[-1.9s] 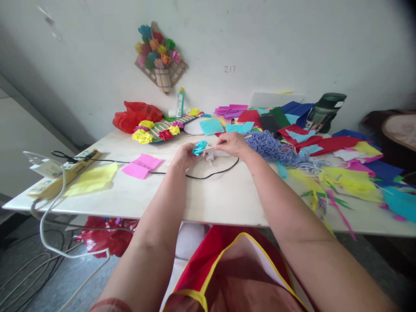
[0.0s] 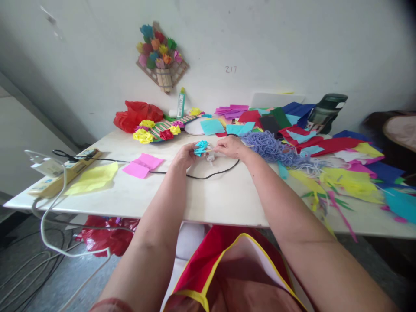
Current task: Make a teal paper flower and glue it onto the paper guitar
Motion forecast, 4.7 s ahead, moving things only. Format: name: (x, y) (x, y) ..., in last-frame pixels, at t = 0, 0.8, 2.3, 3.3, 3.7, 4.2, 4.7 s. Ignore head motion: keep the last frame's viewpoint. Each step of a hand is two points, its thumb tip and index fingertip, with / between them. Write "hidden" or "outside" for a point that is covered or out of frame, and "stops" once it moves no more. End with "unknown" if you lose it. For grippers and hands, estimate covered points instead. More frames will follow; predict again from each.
thin wooden stick: (228, 148) (228, 147) (230, 151) (248, 147) (236, 146) (226, 138) (227, 147)
right hand: (213, 149)/(220, 153) (210, 151)/(212, 150) (210, 157)/(217, 162) (223, 144)/(230, 150) (223, 145)/(225, 150) (218, 144)/(224, 148) (216, 143)/(218, 148)

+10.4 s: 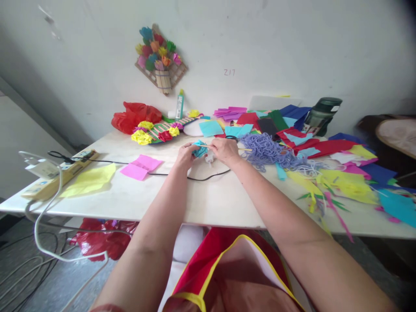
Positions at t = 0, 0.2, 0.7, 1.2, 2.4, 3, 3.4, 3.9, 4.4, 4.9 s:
thin wooden stick: (226, 148) (226, 148) (223, 152) (231, 147) (228, 149) (223, 150) (221, 150) (218, 150) stops

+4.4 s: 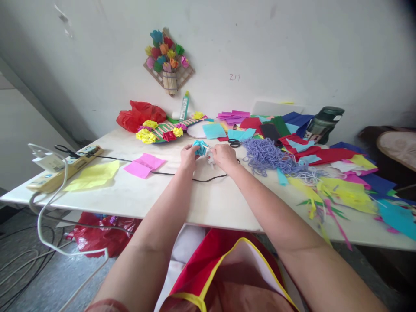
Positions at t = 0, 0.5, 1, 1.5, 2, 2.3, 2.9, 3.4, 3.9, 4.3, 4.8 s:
teal paper flower: (201, 148) (201, 149) (201, 148) (201, 149) (201, 150) (200, 151) (200, 149) (196, 148) (204, 150) (208, 150) (212, 154)
thin wooden stick: (219, 154) (219, 154) (219, 154) (221, 154) (223, 155) (229, 155) (227, 156) (224, 155) (222, 146) (223, 144) (224, 140)
left hand: (200, 146)/(196, 146) (199, 146)/(197, 147) (200, 146)/(198, 146) (199, 146)/(198, 145) (199, 147)/(198, 146) (199, 147)/(198, 146) (199, 146)/(196, 145) (197, 145)/(194, 144) (205, 148)/(200, 147) (209, 151)/(208, 147) (213, 156)/(209, 147)
right hand: (212, 150)/(214, 151) (211, 149)/(213, 150) (211, 148)/(213, 150) (210, 149)/(211, 151) (210, 150)/(213, 150) (210, 149)/(213, 149) (211, 149)/(212, 149) (212, 150)/(215, 151) (218, 143)/(221, 148) (219, 142)/(222, 149) (217, 145)/(220, 149)

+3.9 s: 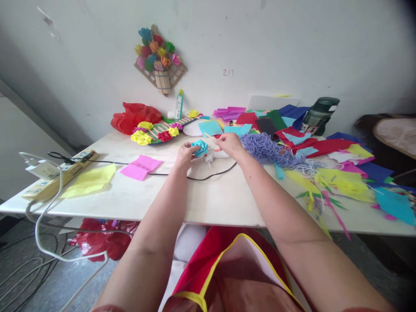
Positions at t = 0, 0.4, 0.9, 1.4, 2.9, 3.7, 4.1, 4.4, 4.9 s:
teal paper flower: (200, 148) (204, 149) (208, 152) (209, 152) (208, 151) (207, 151) (207, 146) (207, 146) (204, 145)
thin wooden stick: (218, 143) (219, 141) (220, 137) (220, 140) (222, 141) (220, 141) (220, 135) (220, 136) (222, 132)
left hand: (201, 147)/(196, 145) (205, 149)/(203, 145) (210, 154)/(205, 145) (211, 155)/(206, 148) (208, 155)/(206, 145) (208, 154)/(206, 145) (208, 149)/(203, 142) stops

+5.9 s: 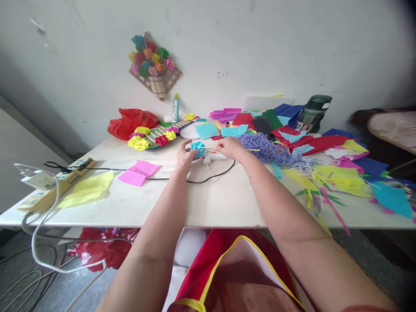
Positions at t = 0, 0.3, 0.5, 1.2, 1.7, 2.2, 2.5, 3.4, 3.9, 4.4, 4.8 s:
thin wooden stick: (231, 149) (231, 150) (231, 149) (231, 150) (231, 148) (229, 149) (229, 148) (226, 152) (226, 152) (220, 153) (221, 152)
right hand: (215, 148)/(217, 151) (215, 148)/(218, 151) (214, 148)/(217, 151) (213, 149)/(216, 150) (213, 148)/(214, 147) (210, 147)/(213, 147) (210, 146)/(211, 146) (207, 148)/(210, 148) (208, 148)/(210, 148) (206, 148)/(208, 149) (206, 150)/(209, 151)

